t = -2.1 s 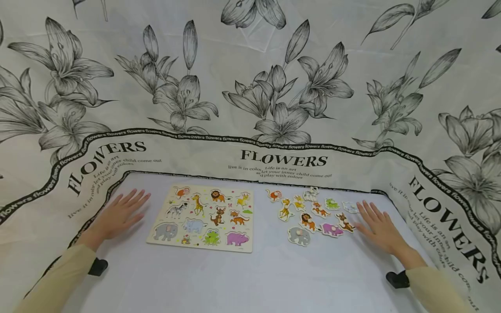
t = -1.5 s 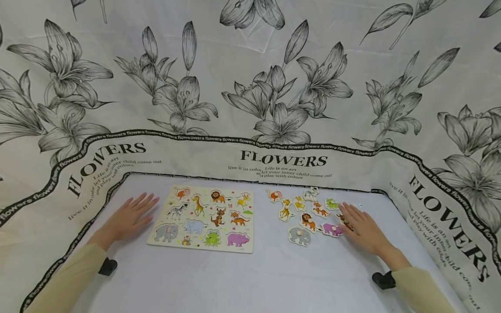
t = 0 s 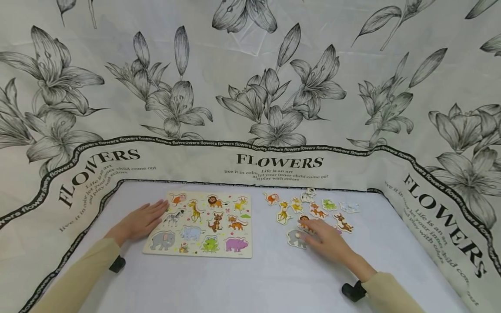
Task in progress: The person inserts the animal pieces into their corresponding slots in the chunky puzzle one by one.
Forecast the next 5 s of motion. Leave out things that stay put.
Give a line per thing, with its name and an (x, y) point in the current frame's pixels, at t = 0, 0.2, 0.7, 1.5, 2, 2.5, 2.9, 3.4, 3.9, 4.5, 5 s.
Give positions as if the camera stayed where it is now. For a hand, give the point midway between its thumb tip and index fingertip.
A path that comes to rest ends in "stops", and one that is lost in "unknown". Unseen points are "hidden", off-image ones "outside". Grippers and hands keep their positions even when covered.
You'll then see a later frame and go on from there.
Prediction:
gray elephant puzzle piece: (296, 239) (296, 239) (296, 239) (295, 239) (295, 239) (295, 239) (295, 239) (294, 238) (283, 235) (267, 233) (255, 232)
right hand: (307, 227) (305, 229) (305, 232) (304, 235) (303, 236) (303, 235) (303, 235) (302, 233) (291, 231) (274, 229) (263, 229)

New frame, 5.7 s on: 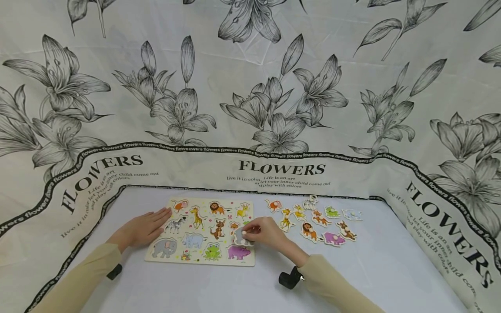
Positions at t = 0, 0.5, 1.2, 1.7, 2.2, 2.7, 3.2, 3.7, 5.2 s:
gray elephant puzzle piece: (242, 237) (228, 240) (208, 241) (203, 243) (197, 241) (184, 241) (174, 245) (168, 247) (160, 249)
right hand: (250, 233) (236, 235) (216, 237) (211, 239) (205, 238) (193, 236) (184, 239) (177, 240) (170, 244)

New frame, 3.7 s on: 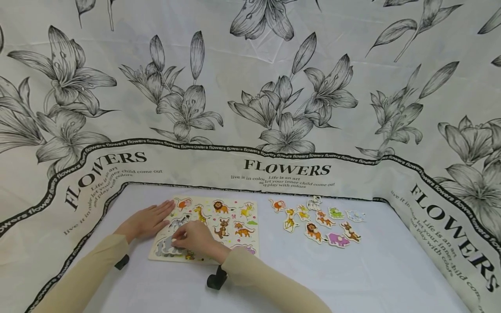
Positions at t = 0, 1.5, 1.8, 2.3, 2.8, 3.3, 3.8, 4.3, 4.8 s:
right hand: (182, 239) (174, 243) (174, 243) (176, 245) (180, 250) (201, 243) (233, 236) (264, 234) (279, 226)

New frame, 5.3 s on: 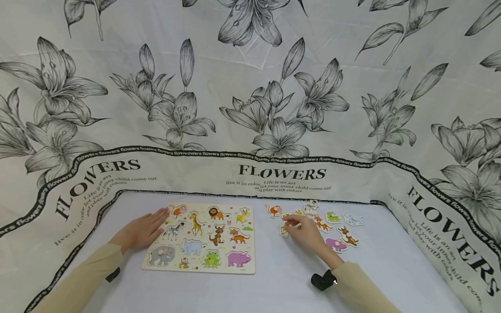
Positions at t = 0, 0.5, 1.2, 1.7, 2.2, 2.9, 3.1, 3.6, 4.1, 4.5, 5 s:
zebra puzzle piece: (312, 207) (312, 207) (312, 207) (312, 207) (312, 207) (309, 209) (309, 209) (308, 211) (302, 213) (290, 215) (269, 215)
right hand: (292, 223) (309, 215) (319, 205) (317, 203) (317, 205) (317, 205) (317, 205) (316, 206) (311, 208) (299, 208) (278, 210)

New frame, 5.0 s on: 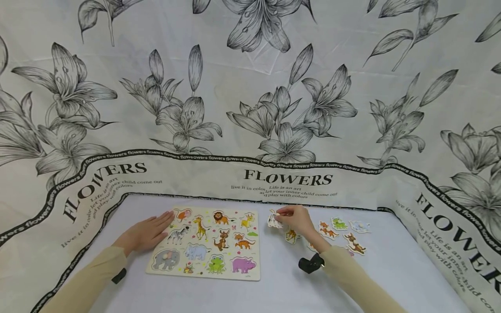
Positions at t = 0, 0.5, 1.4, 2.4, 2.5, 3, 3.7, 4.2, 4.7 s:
zebra puzzle piece: (276, 221) (255, 225) (227, 233) (199, 234) (197, 234) (189, 234) (178, 236) stops
right hand: (284, 215) (263, 218) (236, 226) (209, 227) (207, 227) (199, 226) (190, 228) (187, 229) (186, 230)

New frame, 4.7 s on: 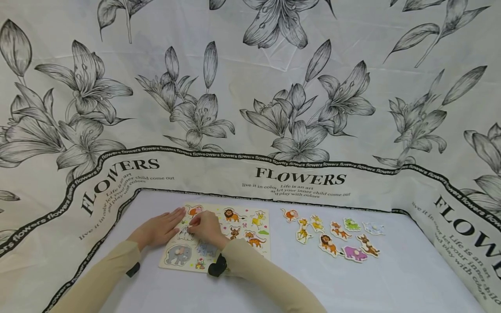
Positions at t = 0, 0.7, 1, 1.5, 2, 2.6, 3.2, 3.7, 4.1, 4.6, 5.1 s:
right hand: (197, 226) (199, 227) (199, 228) (206, 227) (224, 223) (248, 220) (266, 219) (286, 219) (295, 217) (301, 214) (300, 214)

